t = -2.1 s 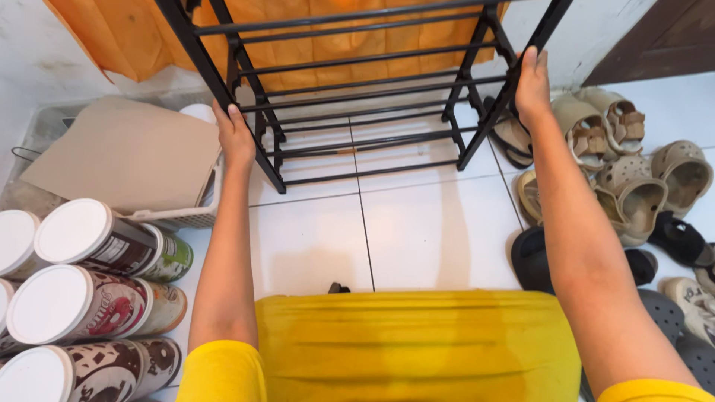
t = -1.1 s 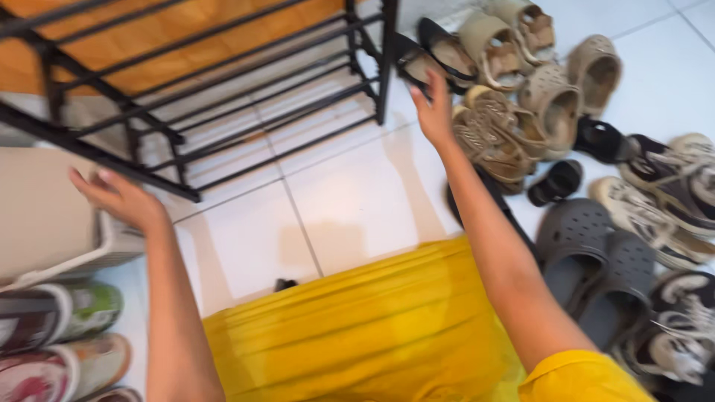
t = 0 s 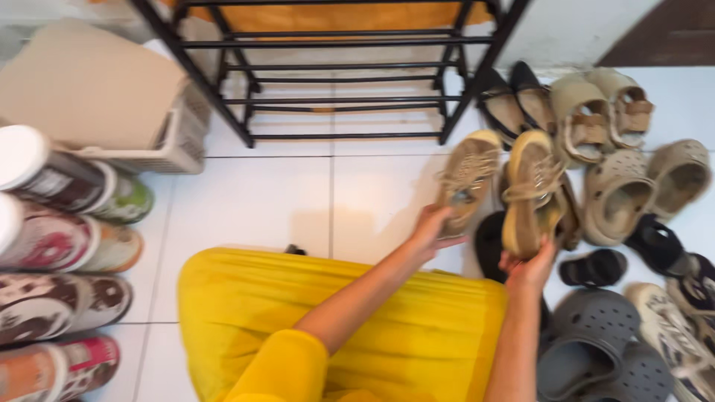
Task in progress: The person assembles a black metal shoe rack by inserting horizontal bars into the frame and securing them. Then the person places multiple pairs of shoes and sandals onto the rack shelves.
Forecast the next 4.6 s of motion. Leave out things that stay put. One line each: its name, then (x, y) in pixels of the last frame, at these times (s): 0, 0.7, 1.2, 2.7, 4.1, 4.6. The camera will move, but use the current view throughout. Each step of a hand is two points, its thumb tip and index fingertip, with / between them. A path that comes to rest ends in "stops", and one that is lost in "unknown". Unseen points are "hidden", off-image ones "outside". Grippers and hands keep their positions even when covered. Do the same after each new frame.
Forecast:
tan lace-up sneaker: (465, 184) (264, 118) (268, 108) (278, 106) stops
tan lace-up sneaker: (531, 192) (324, 120) (314, 112) (314, 102) stops
black and white sneaker: (695, 293) hidden hidden outside (462, 186) (438, 185)
black and white sneaker: outside outside outside outside (660, 279) (371, 187)
black slide sandal: (494, 248) (494, 248) (494, 248) (517, 264) (518, 249) (518, 249)
left hand: (454, 212)/(453, 207) (277, 145)/(275, 144) (275, 124)/(276, 127) (514, 244)/(510, 226) (431, 212)/(427, 198) (338, 199)/(342, 196)
right hand: (545, 239)/(527, 236) (329, 152)/(336, 154) (310, 131)/(330, 133) outside (679, 326)/(680, 309) (386, 199)/(392, 187)

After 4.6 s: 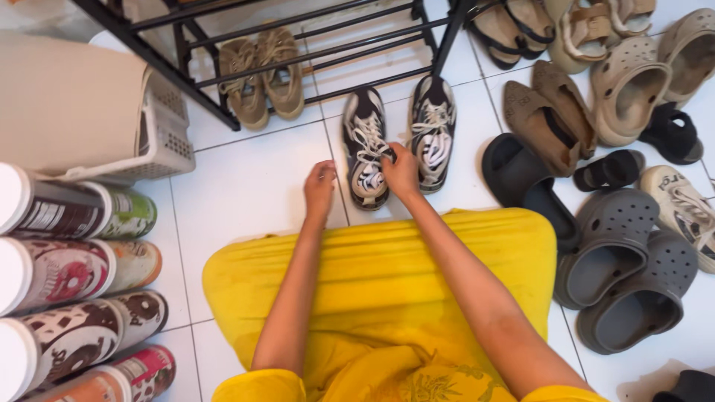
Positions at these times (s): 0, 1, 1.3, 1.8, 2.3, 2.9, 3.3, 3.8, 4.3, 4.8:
black and white sneaker: (432, 132) (399, 88) (404, 39) (403, 20) (402, 37) stops
black and white sneaker: (365, 147) (356, 98) (364, 50) (357, 32) (360, 52) stops
brown pointed flat shoe: (538, 128) (538, 128) (538, 128) (538, 128) (538, 128) (510, 129) (495, 87) outside outside hidden
brown pointed flat shoe: (565, 107) (565, 107) (565, 107) (565, 107) (565, 107) (540, 108) (531, 48) outside outside hidden
left hand: (333, 167)/(336, 164) (357, 137)/(348, 116) (364, 84)/(354, 64) (366, 59)/(352, 45) (355, 78)/(338, 76) (487, 175)/(484, 174) (467, 131)/(463, 127) (269, 33)/(262, 28) outside outside
right hand: (382, 157)/(386, 143) (425, 109)/(413, 102) (422, 52)/(413, 53) (420, 36)/(415, 30) (423, 64)/(428, 59) (536, 145)/(546, 141) (533, 103)/(536, 107) outside outside (236, 28)/outside

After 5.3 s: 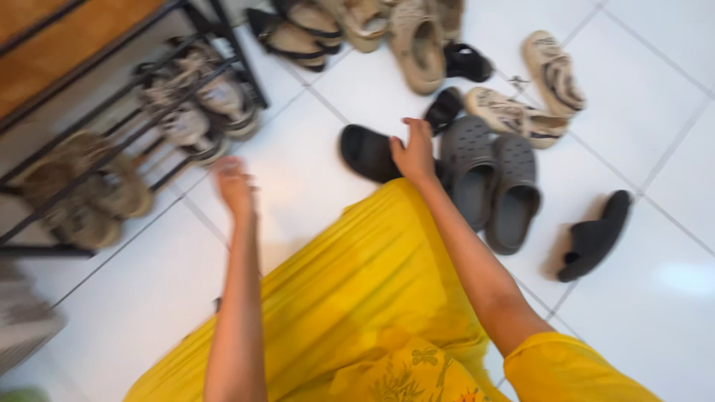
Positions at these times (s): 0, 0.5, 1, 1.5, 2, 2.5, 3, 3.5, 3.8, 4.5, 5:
cream sneaker with black stripes: (514, 116) (514, 116) (505, 116) (443, 113) (383, 143) (276, 176) outside outside outside outside outside
cream sneaker with black stripes: (553, 73) (553, 73) (553, 73) (553, 73) (540, 97) (471, 95) (160, 99) outside outside outside outside
black slide sandal: (378, 154) (400, 157) (370, 140) stops
left hand: (239, 162)/(230, 160) (389, 163)/(360, 141) (385, 123)/(349, 101) (445, 129)/(430, 117) (379, 160)/(364, 146) (273, 202)/(257, 180) (10, 237)/outside outside outside outside outside
right hand: (394, 138)/(404, 122) (454, 161)/(470, 152) (499, 117)/(523, 111) (538, 88)/(536, 83) (536, 108)/(536, 119) (488, 128)/(471, 121) (210, 118)/(202, 119) outside outside outside outside

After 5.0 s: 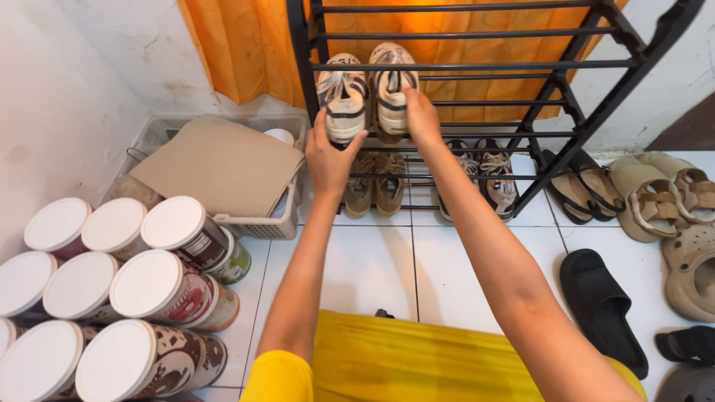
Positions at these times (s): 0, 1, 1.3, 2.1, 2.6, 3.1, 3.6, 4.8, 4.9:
cream sneaker with black stripes: (344, 98) (344, 98) (347, 90) (328, 99) stops
black pointed slingback flat: (566, 188) (566, 188) (566, 188) (566, 188) (566, 188) (553, 182) (546, 232) (455, 95) (452, 102)
black pointed slingback flat: (598, 182) (598, 182) (598, 182) (598, 182) (598, 182) (582, 182) (592, 232) (505, 98) (513, 101)
left hand: (363, 133)/(323, 107) (354, 128)/(318, 110) (366, 125)/(322, 106) (376, 155)/(325, 144) (524, 251)/(512, 225) (564, 226)/(551, 207) (526, 241)/(523, 232) (457, 117)/(434, 110) (451, 117)/(429, 110)
right hand: (408, 86)/(403, 94) (385, 136)/(411, 101) (385, 136)/(410, 100) (426, 174)/(465, 140) (595, 264)/(619, 256) (571, 227)/(587, 214) (585, 263)/(596, 266) (485, 143)/(525, 119) (493, 165)/(530, 143)

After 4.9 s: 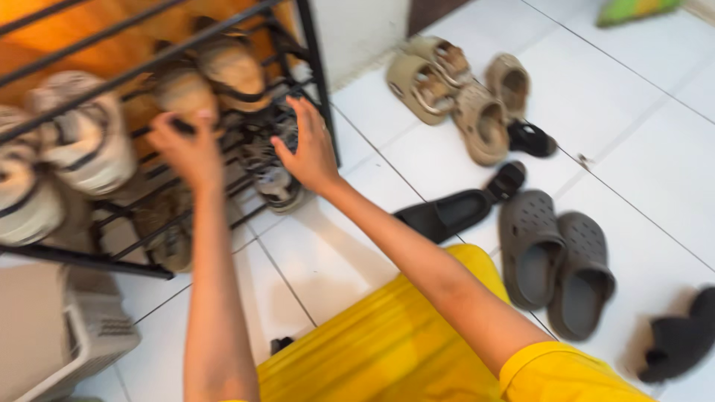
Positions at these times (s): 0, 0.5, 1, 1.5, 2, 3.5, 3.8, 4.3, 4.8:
black pointed slingback flat: (182, 95) (198, 100) stops
beige clog: (480, 123) (480, 123) (483, 119) (470, 164) (339, 264) (132, 221) (119, 218) stops
beige clog: (508, 86) (508, 86) (512, 73) (476, 104) (325, 196) (184, 188) (177, 187) stops
black slide sandal: (679, 337) (679, 337) (679, 337) (679, 337) (679, 337) (679, 337) (679, 337) (679, 337) (685, 313)
left hand: (200, 109)/(170, 113) (396, 194)/(379, 181) (447, 233)/(431, 190) (429, 206)/(414, 176) (286, 253)/(244, 256) (106, 223)/(127, 226) (127, 242)/(131, 248) (405, 220)/(391, 216) (436, 207)/(392, 197)
right hand: (274, 140)/(290, 100) (461, 163)/(477, 148) (492, 101)/(505, 95) (492, 151)/(489, 136) (354, 239)/(347, 222) (192, 227)/(185, 198) (239, 230)/(237, 190) (502, 193)/(525, 177) (682, 293)/(714, 307)

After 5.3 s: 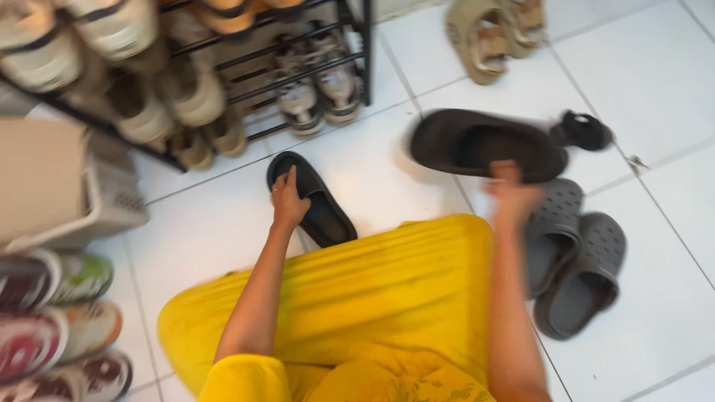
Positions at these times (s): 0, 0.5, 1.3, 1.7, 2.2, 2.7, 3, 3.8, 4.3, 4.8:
black slide sandal: (311, 201) (294, 193) (271, 92) (271, 67) (263, 62) stops
black slide sandal: (487, 146) (363, 169) (326, 76) (319, 46) (313, 50) stops
grey clog: (551, 232) (551, 232) (551, 232) (551, 232) (551, 232) (534, 230) (548, 236) outside outside outside
grey clog: (581, 275) (581, 275) (581, 275) (581, 275) (581, 275) (581, 268) (591, 276) outside outside outside
left hand: (307, 199)/(292, 164) (318, 221)/(297, 227) (285, 122)/(272, 126) (264, 67)/(249, 83) (416, 172)/(406, 162) (522, 245)/(501, 230) (525, 247)/(510, 234) (61, 56)/(51, 26) outside outside
right hand: (501, 174)/(501, 179) (403, 188)/(412, 196) (352, 123)/(353, 121) (324, 62)/(343, 62) (485, 171)/(501, 160) (571, 281)/(600, 300) (593, 295)/(593, 300) outside outside outside

